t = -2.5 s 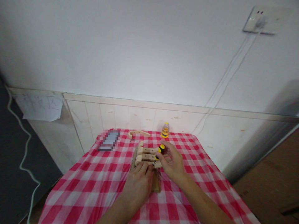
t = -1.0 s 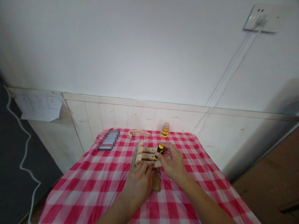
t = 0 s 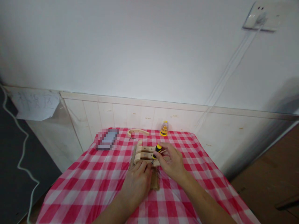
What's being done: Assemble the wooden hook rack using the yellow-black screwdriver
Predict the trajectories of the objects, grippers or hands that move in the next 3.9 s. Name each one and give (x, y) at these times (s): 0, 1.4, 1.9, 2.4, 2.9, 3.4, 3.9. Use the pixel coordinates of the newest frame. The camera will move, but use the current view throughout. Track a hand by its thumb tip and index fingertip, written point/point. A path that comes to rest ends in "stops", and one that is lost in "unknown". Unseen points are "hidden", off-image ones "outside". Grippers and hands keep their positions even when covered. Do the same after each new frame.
yellow-black screwdriver: (157, 152) (158, 149) (159, 149) (159, 150) (158, 149) (162, 145) (180, 140)
right hand: (157, 151)/(157, 144) (161, 149)/(158, 139) (158, 148)/(160, 144) (156, 148)/(157, 142) (159, 149)/(156, 140) (162, 143)/(163, 136) (179, 138)/(183, 139)

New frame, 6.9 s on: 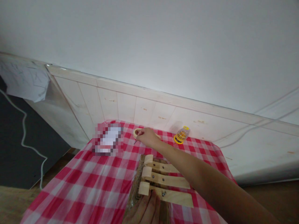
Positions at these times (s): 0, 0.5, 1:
small dark screw: (136, 141) (152, 137) hidden
left hand: (158, 217)/(159, 198) (155, 215)/(159, 199) (150, 219)/(157, 202)
right hand: (138, 139)/(137, 140) (151, 136)/(153, 138) (187, 221)/(177, 223)

